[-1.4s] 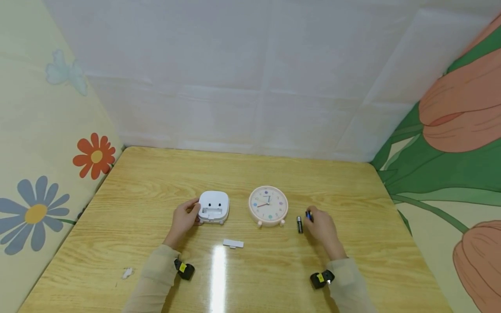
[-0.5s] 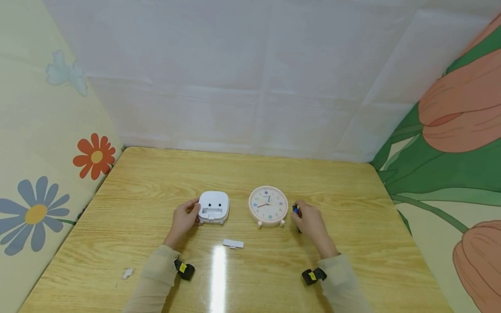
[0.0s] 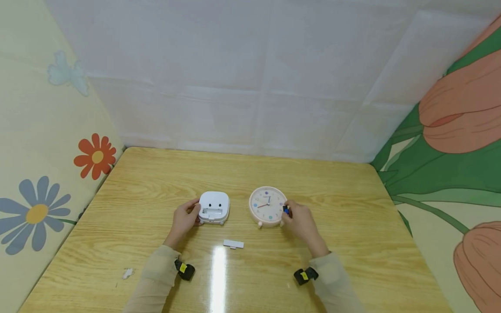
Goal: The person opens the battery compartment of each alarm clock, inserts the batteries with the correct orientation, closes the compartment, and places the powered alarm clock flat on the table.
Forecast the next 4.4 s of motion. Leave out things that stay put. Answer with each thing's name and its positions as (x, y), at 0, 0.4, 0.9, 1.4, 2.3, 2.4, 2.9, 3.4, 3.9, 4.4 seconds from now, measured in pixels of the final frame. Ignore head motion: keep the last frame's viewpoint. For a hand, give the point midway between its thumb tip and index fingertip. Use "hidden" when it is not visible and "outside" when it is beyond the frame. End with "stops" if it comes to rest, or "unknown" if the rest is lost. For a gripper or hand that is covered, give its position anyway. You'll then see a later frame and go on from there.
blue and black battery: (287, 210) (279, 209) (270, 209) (259, 212) (246, 211) (245, 211) (236, 209) (231, 209) (226, 208) (222, 210)
right hand: (287, 211) (279, 210) (270, 210) (260, 210) (250, 209) (247, 210) (238, 208) (232, 208) (228, 209) (224, 211)

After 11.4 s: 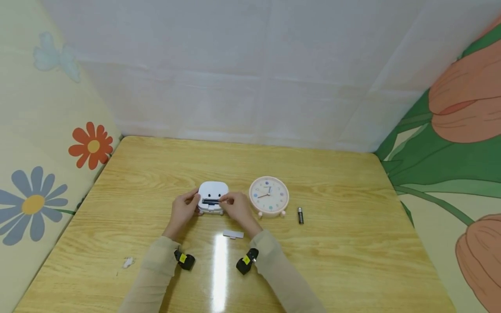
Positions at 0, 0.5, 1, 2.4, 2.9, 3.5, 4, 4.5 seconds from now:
white battery cover: (233, 234) (233, 234) (233, 234) (228, 238) (225, 236) (221, 231) (216, 224) (211, 214)
right hand: (220, 204) (221, 209) (223, 220) (230, 245) (233, 241) (228, 235) (223, 229) (218, 222)

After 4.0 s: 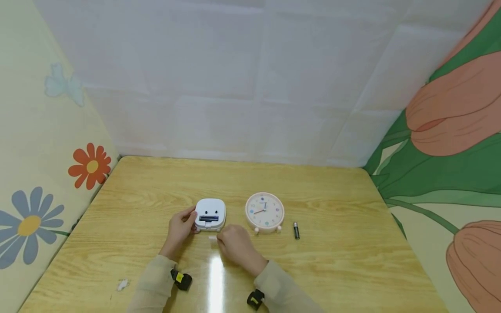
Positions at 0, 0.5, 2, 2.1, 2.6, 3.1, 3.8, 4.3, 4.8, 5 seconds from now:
white battery cover: (214, 238) (209, 228) (205, 218) stops
right hand: (220, 243) (215, 236) (212, 224) (212, 223) (211, 220) (210, 221) (210, 222) (210, 221) (209, 224) (208, 225)

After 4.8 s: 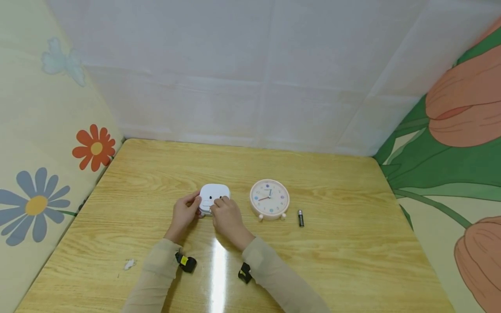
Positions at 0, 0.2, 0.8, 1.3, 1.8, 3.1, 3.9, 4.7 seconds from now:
right hand: (213, 212) (212, 212) (212, 212) (211, 213) (221, 199) stops

